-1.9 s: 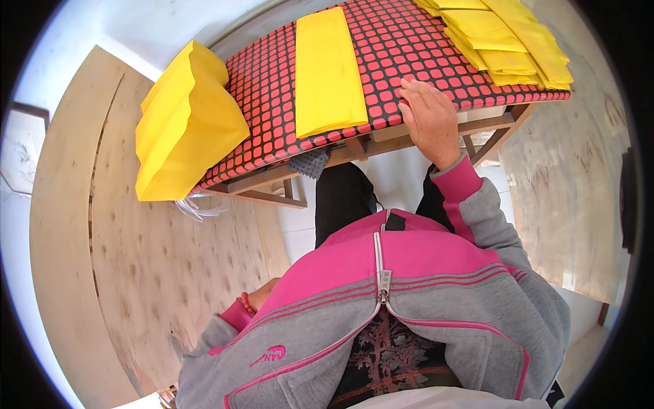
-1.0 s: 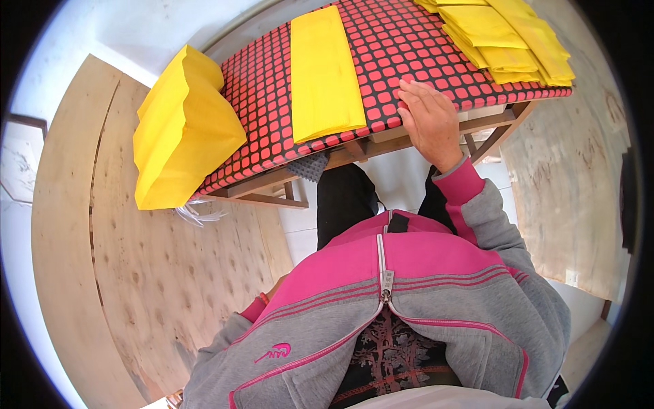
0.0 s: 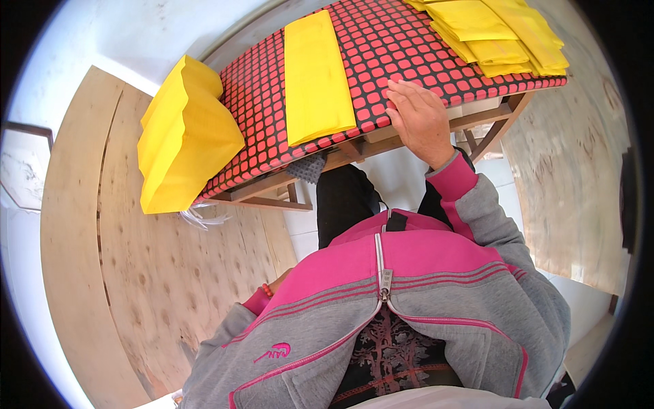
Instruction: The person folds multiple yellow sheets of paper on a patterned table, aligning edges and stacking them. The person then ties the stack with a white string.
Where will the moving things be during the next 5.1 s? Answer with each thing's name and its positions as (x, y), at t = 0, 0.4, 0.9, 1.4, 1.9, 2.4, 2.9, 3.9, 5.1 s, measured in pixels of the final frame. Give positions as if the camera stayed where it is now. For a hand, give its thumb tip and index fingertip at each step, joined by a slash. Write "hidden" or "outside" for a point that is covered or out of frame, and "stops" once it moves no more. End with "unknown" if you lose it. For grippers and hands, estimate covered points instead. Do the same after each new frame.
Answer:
left hand: (312, 268)/(317, 265) (313, 267)/(319, 267) (308, 290)/(315, 280) (307, 278)/(312, 270) (318, 266)/(320, 255) (310, 266)/(312, 263) (317, 264)/(321, 253) (280, 127)/(278, 130) (258, 138)/(246, 127)
right hand: (391, 110)/(392, 95) (392, 109)/(391, 93) (395, 109)/(392, 93) (395, 109)/(392, 93) (394, 111)/(393, 95) (394, 112)/(393, 96) (393, 111)/(394, 96) (481, 226)/(491, 221) (501, 224)/(504, 219)

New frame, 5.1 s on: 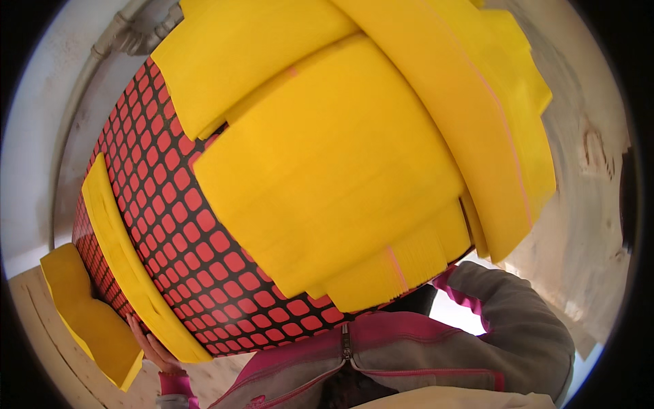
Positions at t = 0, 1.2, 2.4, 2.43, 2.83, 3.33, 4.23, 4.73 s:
left hand: (148, 337)/(131, 318) (155, 336)/(140, 319) (154, 333)/(139, 316) (154, 333)/(139, 316) (156, 332)/(140, 315) (158, 332)/(142, 315) (158, 328)/(141, 313) (160, 327)/(142, 312)
right hand: (412, 274)/(416, 262) (419, 275)/(424, 272) (420, 282)/(427, 280) (420, 282)/(427, 280) (420, 286)/(422, 276) (426, 296)/(430, 292) (426, 293)/(431, 289) (440, 288)/(442, 284)

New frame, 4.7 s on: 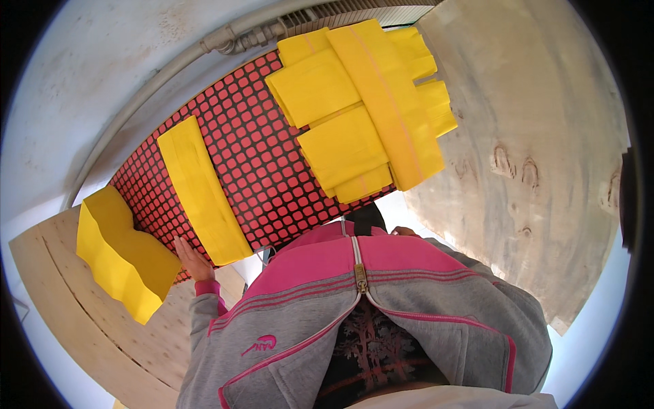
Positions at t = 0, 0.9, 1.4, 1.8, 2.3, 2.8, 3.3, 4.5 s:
left hand: (194, 249)/(182, 237) (197, 249)/(184, 236) (199, 250)/(186, 237) (196, 247)/(184, 237) (194, 246)/(183, 237) (194, 245)/(183, 236) (193, 244)/(182, 236) (205, 239)/(191, 230)
right hand: (390, 235)/(391, 234) (223, 171)/(218, 158) (239, 170)/(226, 154) (237, 172)/(224, 155) stops

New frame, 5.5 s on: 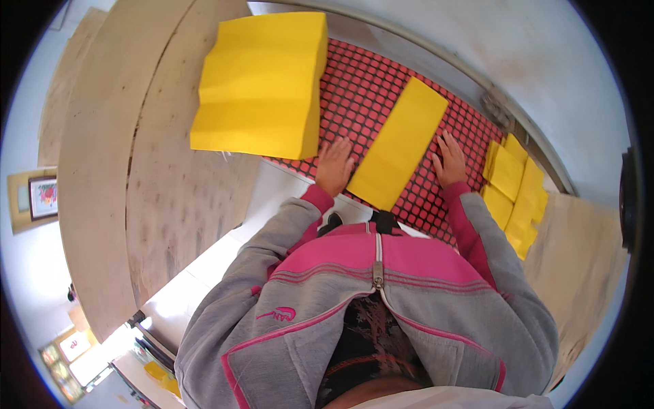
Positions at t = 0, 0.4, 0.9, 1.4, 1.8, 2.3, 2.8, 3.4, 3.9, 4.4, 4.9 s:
folded yellow paper bundle: (401, 143) (401, 143) (401, 143) (401, 143) (403, 144) (399, 144) (411, 142) (302, 56) (254, 81) stops
left hand: (351, 160)/(349, 143) (358, 165)/(350, 158) (377, 149)/(362, 144) (376, 151)/(362, 144) (376, 151)/(364, 145) (381, 150)/(376, 146) (394, 154)/(394, 145) (299, 77)/(295, 64) (246, 89)/(250, 82) (251, 104)/(257, 95) (243, 123)/(252, 120)

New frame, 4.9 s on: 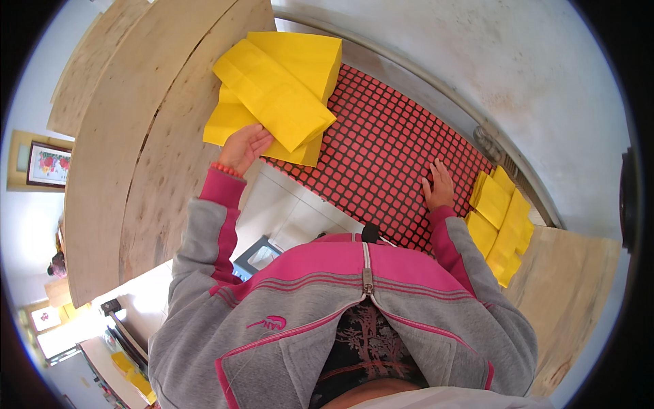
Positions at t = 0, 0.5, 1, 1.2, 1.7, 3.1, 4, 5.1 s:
folded yellow paper bundle with pink stripe: (510, 235) (510, 235) (510, 235) (510, 235) (510, 235) (499, 248) (425, 178) (416, 167)
left hand: (256, 126)/(264, 125) (292, 216)/(295, 220) (322, 210)/(320, 206) (327, 209)/(328, 202) (343, 203)/(350, 182) (339, 209)/(349, 182) (407, 195)/(409, 194) (369, 197)/(361, 196)
right hand: (426, 178)/(433, 164) (424, 180)/(432, 165) (405, 203)/(414, 193) (406, 249)/(412, 242) (498, 262)/(505, 264) (501, 253)/(500, 246) (429, 179)/(428, 173) (451, 251)/(450, 248)

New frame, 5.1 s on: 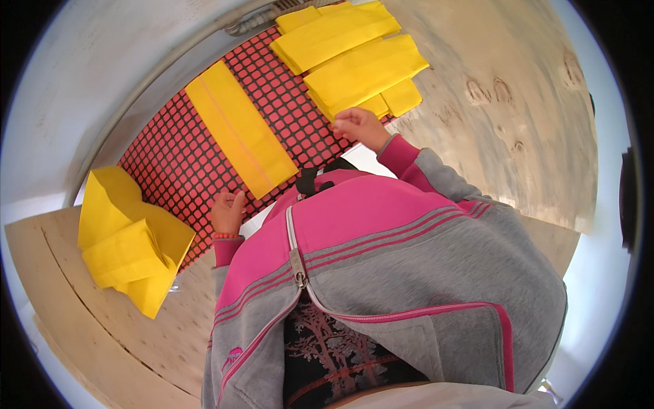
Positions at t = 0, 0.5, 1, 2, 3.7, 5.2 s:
folded yellow paper bundle: (366, 75) (369, 72) (366, 70) (242, 103) (239, 142) (236, 123)
left hand: (241, 190)/(239, 196) (255, 166)/(254, 168) (253, 169)/(253, 171) (260, 150)/(263, 141) (265, 191)/(271, 184) (265, 165)/(252, 145)
right hand: (338, 123)/(336, 119) (391, 83)/(389, 86) (384, 70)/(382, 71) (257, 86)/(250, 84) (250, 105)/(254, 108) (325, 96)/(324, 98)

